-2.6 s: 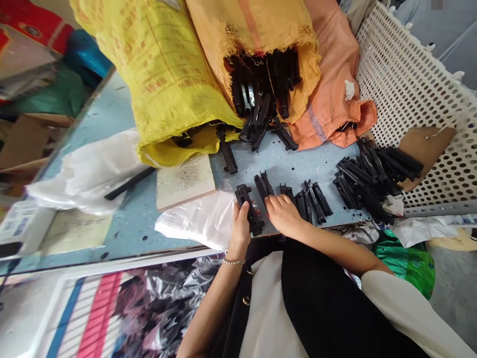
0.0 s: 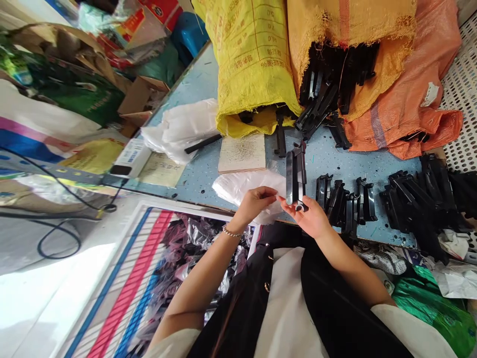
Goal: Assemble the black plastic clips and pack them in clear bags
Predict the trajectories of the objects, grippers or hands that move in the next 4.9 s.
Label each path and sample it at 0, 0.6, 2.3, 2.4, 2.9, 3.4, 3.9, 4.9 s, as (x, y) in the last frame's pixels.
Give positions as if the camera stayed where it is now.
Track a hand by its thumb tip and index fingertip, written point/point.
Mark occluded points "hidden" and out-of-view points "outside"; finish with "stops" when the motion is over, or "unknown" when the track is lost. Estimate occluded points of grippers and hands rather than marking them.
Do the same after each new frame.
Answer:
black plastic clip set: (323, 193) (323, 193) (323, 193) (323, 193) (321, 205) (304, 222) (298, 223) (280, 204)
clear plastic bag: (268, 194) (271, 196) (209, 246) hidden hidden hidden hidden hidden
clear plastic bag: hidden hidden hidden hidden (267, 192) (270, 196) (273, 195) (280, 198)
left hand: (277, 196)/(274, 194) (276, 196)/(275, 195) (214, 246)/(207, 255) (234, 222)/(233, 226) (273, 202)/(271, 205) (272, 201)/(270, 193) (268, 201)/(268, 200) (279, 241)/(292, 222)
right hand: (301, 197)/(294, 199) (303, 191)/(296, 197) (324, 219)/(334, 222) (329, 217)/(336, 224) (326, 228)/(326, 233) (312, 233)/(309, 240) (309, 229)/(304, 240) (288, 221)/(287, 228)

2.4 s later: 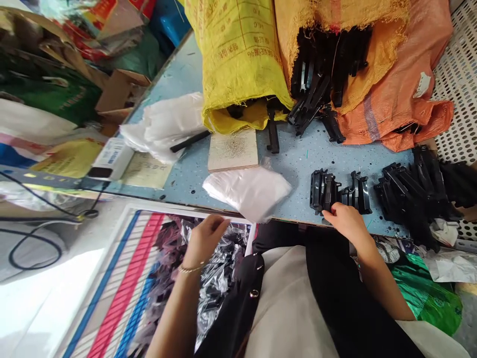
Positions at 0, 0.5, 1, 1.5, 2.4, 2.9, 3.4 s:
black plastic clip set: (318, 191) (316, 200) (299, 219) (293, 220) (274, 202) (184, 274) hidden
clear plastic bag: hidden (260, 189) (263, 194) (266, 192) (274, 195) (189, 266) hidden
left hand: (228, 222)/(226, 225) (267, 199)/(265, 202) (266, 198)/(263, 190) (261, 198)/(262, 198) (274, 239)/(286, 220) (198, 276)/(204, 250) unknown
right hand: (324, 211)/(331, 218) (322, 223)/(321, 228) (308, 229)/(305, 236) (304, 226)/(300, 236) (283, 219)/(282, 225) (296, 214)/(283, 213) (330, 183)/(326, 180)

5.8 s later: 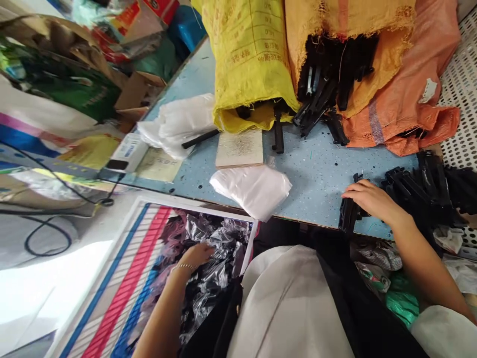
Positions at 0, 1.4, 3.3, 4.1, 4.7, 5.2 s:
black plastic clip set: (348, 212) (292, 215) hidden hidden hidden hidden
black plastic clip set: (363, 195) (363, 195) (358, 195) (309, 211) (291, 197) (206, 263)
clear plastic bag: hidden hidden hidden (267, 190) (282, 191) (208, 259)
right hand: (353, 197)/(342, 198) (303, 233)/(304, 237) (359, 206)/(364, 201) (311, 225)/(307, 228) (292, 207)/(285, 217) (302, 218)/(296, 213)

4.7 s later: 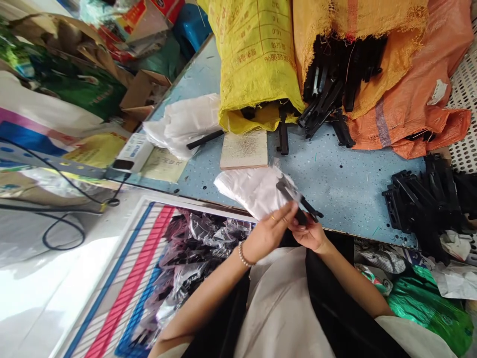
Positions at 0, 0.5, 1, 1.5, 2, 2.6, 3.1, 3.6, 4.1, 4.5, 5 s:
black plastic clip set: (298, 202) (211, 267) hidden hidden hidden hidden hidden hidden hidden hidden hidden
black plastic clip: (283, 135) (283, 135) (285, 137) (301, 182) (337, 189) (341, 189) (362, 195) stops
black plastic clip: (342, 131) (342, 131) (342, 131) (342, 131) (342, 131) (342, 131) (327, 163) (329, 183) (322, 203) (326, 204) (326, 204)
clear plastic bag: (287, 194) (213, 261) hidden hidden hidden hidden hidden hidden hidden hidden hidden
left hand: (280, 222)/(295, 205) (226, 262)/(231, 258) unknown
right hand: (297, 210)/(289, 220) (307, 222)/(300, 216) (283, 154)/(288, 148) (314, 188)/(307, 204) (337, 179)/(332, 192) (326, 181)/(330, 185) (342, 162)/(334, 172) (349, 161)/(341, 176) (322, 150)/(320, 162) (315, 135)/(318, 141) (335, 153)/(332, 157)

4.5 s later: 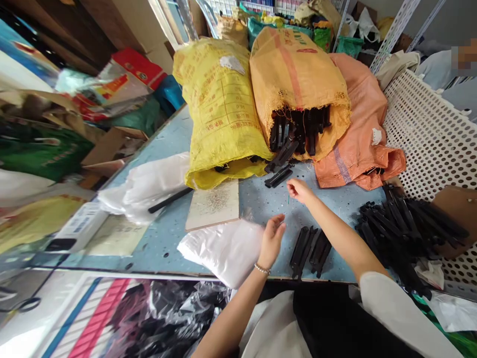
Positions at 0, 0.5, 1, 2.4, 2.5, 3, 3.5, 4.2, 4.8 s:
black plastic clip: (279, 177) (276, 184) (305, 250) hidden hidden hidden hidden hidden hidden
black plastic clip: hidden (296, 175) (296, 175) (299, 236) (303, 242) (302, 241) (287, 233) (285, 252) hidden
black plastic clip set: hidden (276, 164) (276, 164) (276, 164) (276, 164) (276, 164) (276, 164) (267, 165) (291, 241)
left hand: (285, 224)/(283, 217) (288, 190)/(285, 179) (307, 235)/(309, 246) (300, 227)/(300, 217) (306, 234)/(301, 220) (306, 244)/(294, 222) (286, 227)/(284, 213) (277, 231)/(271, 215) (298, 237)/(300, 240)
right hand: (284, 180)/(288, 186) (301, 198)/(301, 200) (310, 225)/(311, 226) (305, 220)/(308, 216) (307, 216)/(310, 218) (308, 227)/(308, 229) (292, 256)/(297, 264) (275, 171)/(273, 169) (296, 226)/(300, 219)

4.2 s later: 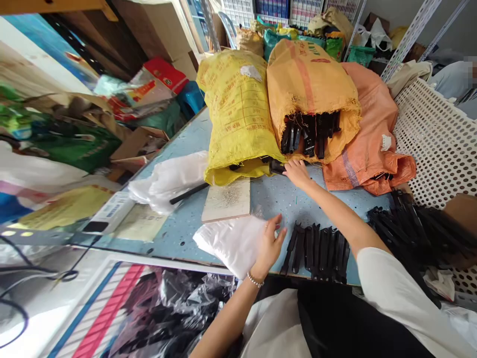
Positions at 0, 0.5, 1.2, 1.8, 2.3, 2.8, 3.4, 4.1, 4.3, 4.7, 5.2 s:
black plastic clip set: (278, 166) (300, 235) (289, 252) (280, 267) (294, 244) (264, 272) (261, 260) hidden hidden hidden hidden
black plastic clip set: hidden hidden hidden (298, 234) (298, 234) (298, 234) (298, 234) (298, 234) (292, 238) (292, 242) (274, 268)
clear plastic bag: hidden hidden hidden hidden (250, 238) (251, 241) (258, 250) hidden hidden hidden hidden
left hand: (285, 228)/(280, 213) (306, 233)/(308, 237) unknown
right hand: (285, 172)/(283, 170) (304, 223)/(308, 217) (301, 272)/(307, 272) (322, 257)/(318, 237) (302, 270)/(301, 256) (282, 275)/(274, 297) (276, 260)/(267, 283) (301, 247)/(306, 242) (299, 250)/(303, 245) (303, 251)/(305, 247) (281, 280)/(284, 285)

